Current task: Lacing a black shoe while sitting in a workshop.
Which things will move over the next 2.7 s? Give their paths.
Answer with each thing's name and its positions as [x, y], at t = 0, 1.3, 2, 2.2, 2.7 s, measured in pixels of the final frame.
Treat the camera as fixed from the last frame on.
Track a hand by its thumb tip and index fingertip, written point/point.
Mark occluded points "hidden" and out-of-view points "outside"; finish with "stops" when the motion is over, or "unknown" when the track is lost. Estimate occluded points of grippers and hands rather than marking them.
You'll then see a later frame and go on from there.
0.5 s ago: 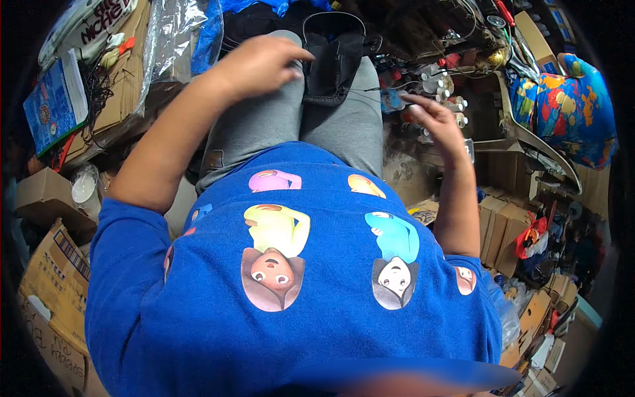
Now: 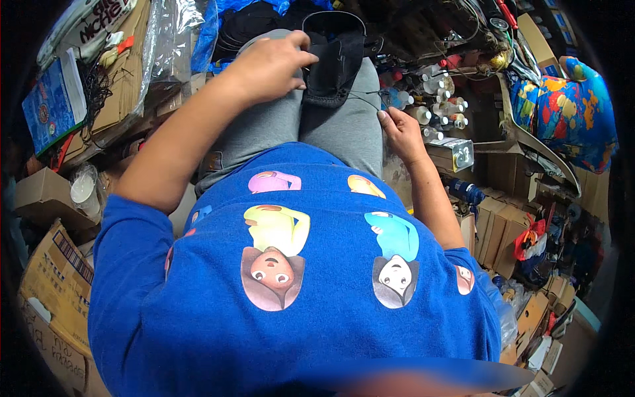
black shoelace: [363, 96] [349, 97] [348, 99] [359, 100] [360, 102]
left hand: [300, 79]/[314, 58] [226, 3]/[228, 18] [329, 115]/[320, 101] [326, 108]/[318, 94] [341, 72]/[349, 58]
right hand: [378, 114]/[390, 124] [431, 130]/[415, 119] [363, 115]/[379, 114] [400, 119]/[412, 131] [376, 99]/[366, 87]

